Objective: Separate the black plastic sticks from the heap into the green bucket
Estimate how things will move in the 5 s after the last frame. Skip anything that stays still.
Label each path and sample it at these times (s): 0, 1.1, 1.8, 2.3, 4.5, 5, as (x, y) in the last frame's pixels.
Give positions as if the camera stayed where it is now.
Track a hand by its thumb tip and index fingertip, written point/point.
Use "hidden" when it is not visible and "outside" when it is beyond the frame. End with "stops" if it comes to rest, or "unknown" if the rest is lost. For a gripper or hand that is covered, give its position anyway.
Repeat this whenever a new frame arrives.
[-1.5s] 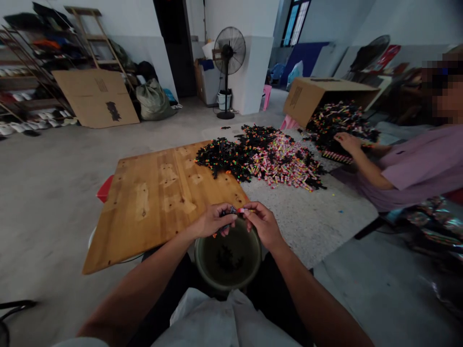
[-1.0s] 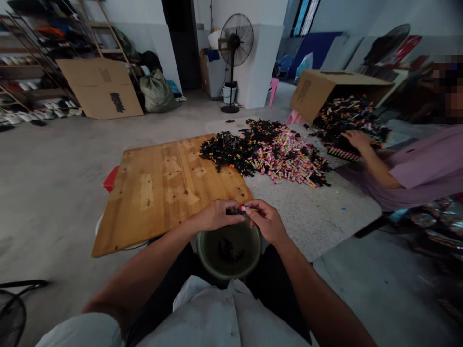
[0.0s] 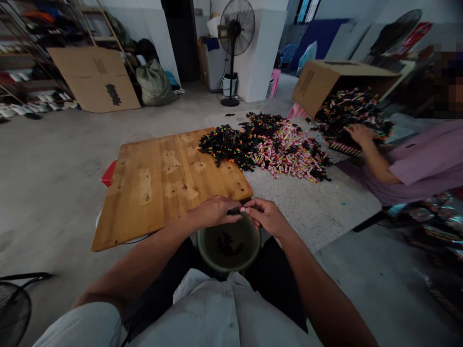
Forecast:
bunch of black plastic sticks: hidden (228, 161) (229, 173) (233, 201) hidden hidden
pink patterned tube: hidden hidden (260, 193) (241, 197) hidden hidden
bunch of black plastic sticks: hidden hidden hidden hidden (233, 160) (234, 170)
pink patterned tube: hidden hidden hidden hidden (279, 184) (250, 184)
left hand: (241, 217)/(239, 214) (234, 170)/(239, 165) (230, 181)/(233, 178) (239, 195)/(238, 196) (237, 168)/(240, 165) (235, 171)/(235, 170)
right hand: (243, 210)/(243, 211) (270, 175)/(270, 173) (261, 192)/(264, 192) (242, 194)/(243, 195) (276, 187)/(276, 185) (252, 183)/(251, 184)

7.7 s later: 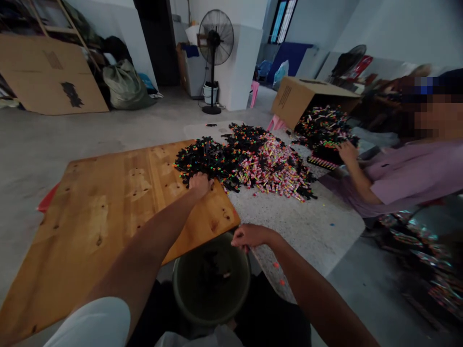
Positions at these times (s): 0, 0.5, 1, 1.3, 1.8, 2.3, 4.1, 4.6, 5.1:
bunch of black plastic sticks: hidden (207, 200) (207, 215) (212, 221) (217, 233) (220, 238) hidden hidden hidden
pink patterned tube: hidden (258, 195) (232, 215) (230, 223) (234, 233) (236, 235) hidden hidden hidden
bunch of black plastic sticks: hidden hidden hidden hidden hidden hidden hidden (225, 220) (214, 224)
pink patterned tube: hidden hidden hidden hidden hidden hidden (258, 198) (229, 229) (229, 227)
left hand: (213, 180)/(208, 180) (204, 203)/(206, 201) (213, 218)/(211, 216) (218, 228)/(221, 225) (225, 238)/(228, 235) (227, 244)/(228, 247) unknown
right hand: (235, 239)/(239, 243) (261, 198)/(258, 198) (230, 217)/(230, 216) (230, 226)/(227, 223) (234, 237)/(231, 232) (236, 237)/(233, 236) (257, 199)/(256, 199) (228, 229)/(231, 230) (227, 227)/(232, 227)

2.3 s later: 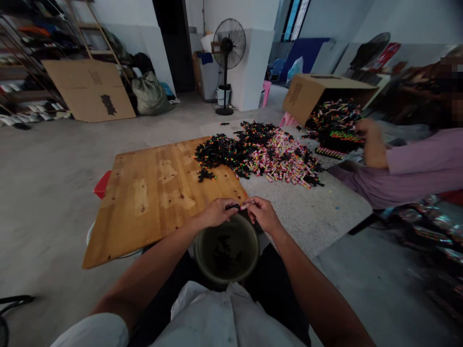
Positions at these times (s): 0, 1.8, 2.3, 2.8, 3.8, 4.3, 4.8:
bunch of black plastic sticks: hidden hidden (236, 197) (227, 200) (231, 206) (231, 206) (231, 211)
pink patterned tube: hidden (266, 184) (240, 204) (240, 204) (241, 204) (243, 204) (242, 211)
right hand: (245, 206)/(243, 207) (265, 185)/(264, 185) (239, 203)/(241, 205) (238, 203)/(242, 205) (241, 204)/(238, 203) (243, 205)/(241, 205) (242, 210)/(241, 212)

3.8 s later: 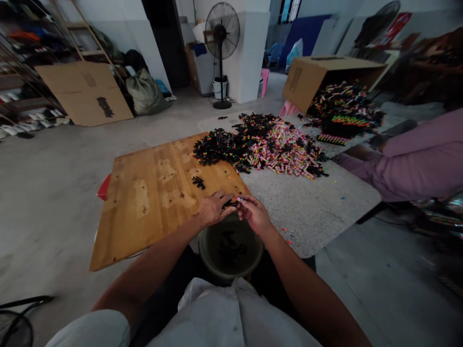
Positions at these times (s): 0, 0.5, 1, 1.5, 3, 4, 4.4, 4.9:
bunch of black plastic sticks: (198, 182) (198, 182) (198, 182) (199, 181) (219, 182) (222, 185) stops
left hand: (234, 208)/(234, 198) (236, 207)/(234, 194) (237, 211)/(234, 199) (205, 183)/(202, 180) (219, 172)/(224, 177) (220, 176)/(225, 178) (221, 177)/(227, 179) (223, 179)/(228, 185)
right hand: (240, 200)/(238, 199) (243, 201)/(241, 201) (242, 207)/(241, 209) (242, 215)/(244, 219) (235, 192)/(237, 192) (239, 193)/(241, 194) stops

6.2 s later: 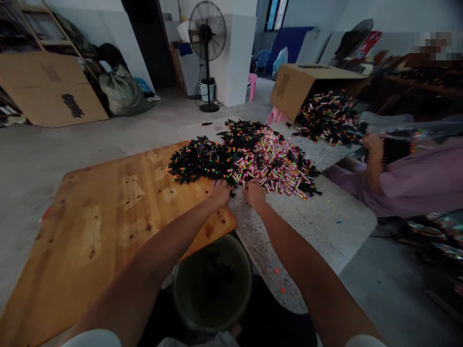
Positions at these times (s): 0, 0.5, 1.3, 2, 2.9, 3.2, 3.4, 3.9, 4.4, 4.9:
bunch of black plastic sticks: (230, 190) (228, 204) (222, 223) (219, 228) hidden hidden hidden hidden hidden hidden
pink patterned tube: hidden hidden hidden hidden hidden hidden hidden (251, 216) (239, 237) (248, 236)
left hand: (228, 195)/(230, 191) (228, 205)/(230, 200) (223, 226)/(223, 219) (219, 230)/(219, 225) (220, 283)/(224, 266) (219, 202)/(225, 197) (219, 179)/(226, 169) (205, 184)/(211, 185) (223, 202)/(230, 193) (227, 205)/(230, 199)
right hand: (245, 189)/(247, 187) (244, 188)/(244, 185) (232, 232)/(227, 222) (232, 239)/(222, 229) (234, 223)/(234, 227) unknown

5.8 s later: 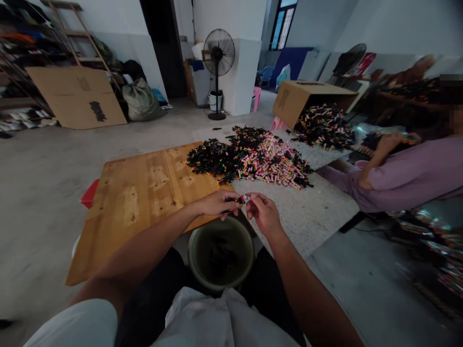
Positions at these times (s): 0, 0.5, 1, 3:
pink patterned tube: (246, 199) (245, 200) (243, 208) hidden
left hand: (243, 206)/(244, 210) (243, 210)/(242, 213) (240, 215)/(235, 219) unknown
right hand: (250, 195)/(246, 197) (250, 196)/(245, 199) (243, 204)/(246, 213) (253, 181)/(250, 178)

